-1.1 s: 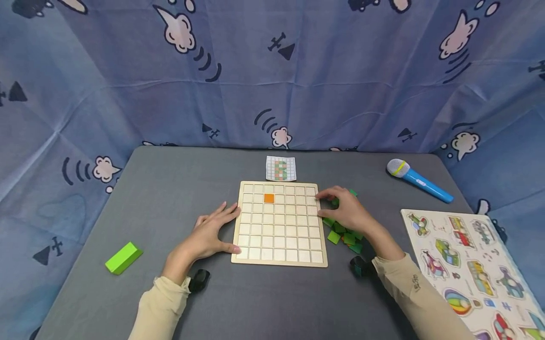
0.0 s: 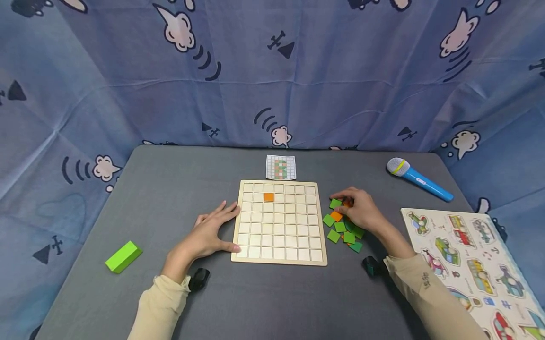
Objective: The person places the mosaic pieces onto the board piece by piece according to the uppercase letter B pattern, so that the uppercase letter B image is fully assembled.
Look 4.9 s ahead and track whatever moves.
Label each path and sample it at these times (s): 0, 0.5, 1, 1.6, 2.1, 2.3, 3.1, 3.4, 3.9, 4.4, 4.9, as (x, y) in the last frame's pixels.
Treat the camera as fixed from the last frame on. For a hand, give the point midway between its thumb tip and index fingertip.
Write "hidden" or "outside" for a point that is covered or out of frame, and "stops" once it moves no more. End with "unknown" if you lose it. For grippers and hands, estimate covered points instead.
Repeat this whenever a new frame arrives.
light green square tile: (335, 204) (325, 197) (298, 198) (284, 199) (279, 196) stops
right hand: (341, 203) (334, 196) (310, 197) (294, 197) (288, 194) (288, 195) (292, 197) (303, 200) (337, 190) (357, 189) (356, 189)

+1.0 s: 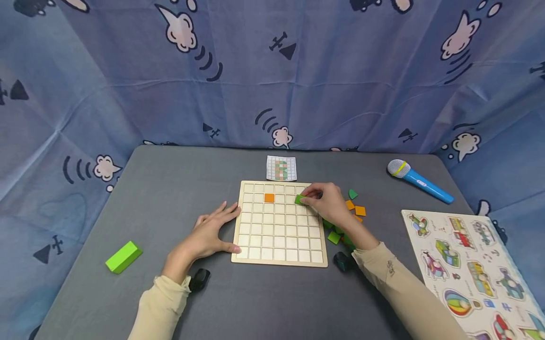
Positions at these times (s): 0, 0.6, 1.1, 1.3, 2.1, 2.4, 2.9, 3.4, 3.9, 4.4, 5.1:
light green square tile: (299, 199) (285, 200) (279, 197) stops
dark green rounded tile: (353, 194) (353, 194) (353, 194) (353, 194) (353, 194) (353, 194) (352, 193) (352, 192) (354, 191) (340, 188) (309, 193)
right hand: (310, 198) (294, 198) (288, 195) (288, 196) (292, 198) (303, 201) (337, 191) (358, 190) (357, 190) (344, 188) (315, 192)

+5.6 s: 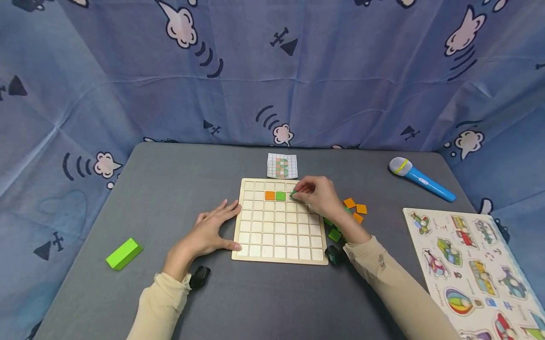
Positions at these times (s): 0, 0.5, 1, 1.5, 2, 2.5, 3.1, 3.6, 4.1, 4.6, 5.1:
right hand: (303, 193) (299, 195) (299, 195) (299, 196) (304, 199) (324, 199) (351, 200) (366, 205) (360, 210) (345, 215) (338, 219)

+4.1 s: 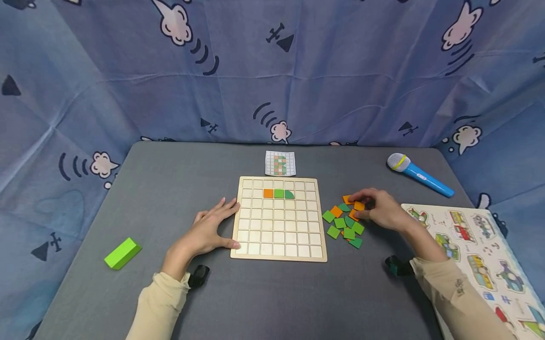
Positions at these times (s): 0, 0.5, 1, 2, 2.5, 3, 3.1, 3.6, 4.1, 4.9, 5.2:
light green square tile: (329, 216) (329, 216) (329, 216) (307, 202) (276, 202) (267, 203) stops
right hand: (359, 207) (343, 212) (337, 216) (318, 200) (287, 201) (277, 202) (277, 202) (280, 204) (291, 210) (326, 211) (343, 203)

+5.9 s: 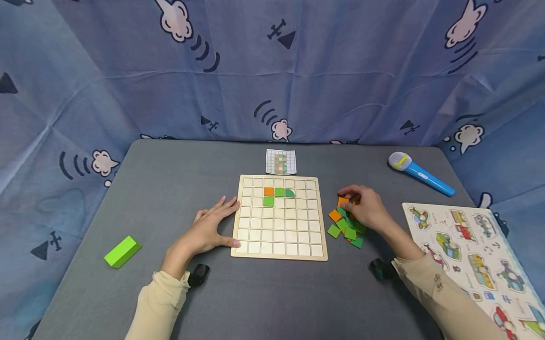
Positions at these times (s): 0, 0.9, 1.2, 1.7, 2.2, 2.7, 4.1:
orange square tile: (343, 201) (312, 195) (301, 200) (275, 207) (267, 210) stops
right hand: (348, 198) (317, 194) (309, 200) (285, 206) (277, 207) (278, 209) (345, 187)

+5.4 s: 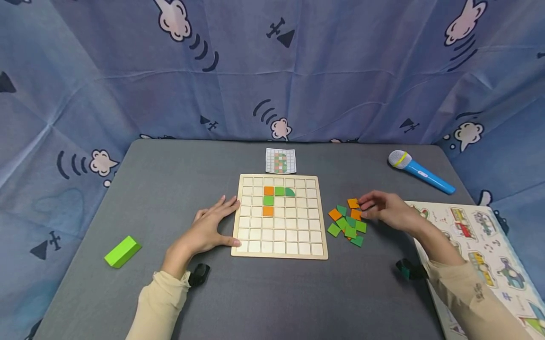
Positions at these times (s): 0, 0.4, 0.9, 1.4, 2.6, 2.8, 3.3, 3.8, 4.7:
light green square tile: (361, 227) (361, 227) (360, 226) (356, 223) (329, 203) (317, 202) (287, 206) (280, 208) (280, 211)
right hand: (368, 207) (368, 216) (366, 219) (364, 217) (339, 201) (327, 199) (298, 205) (290, 207) (294, 209)

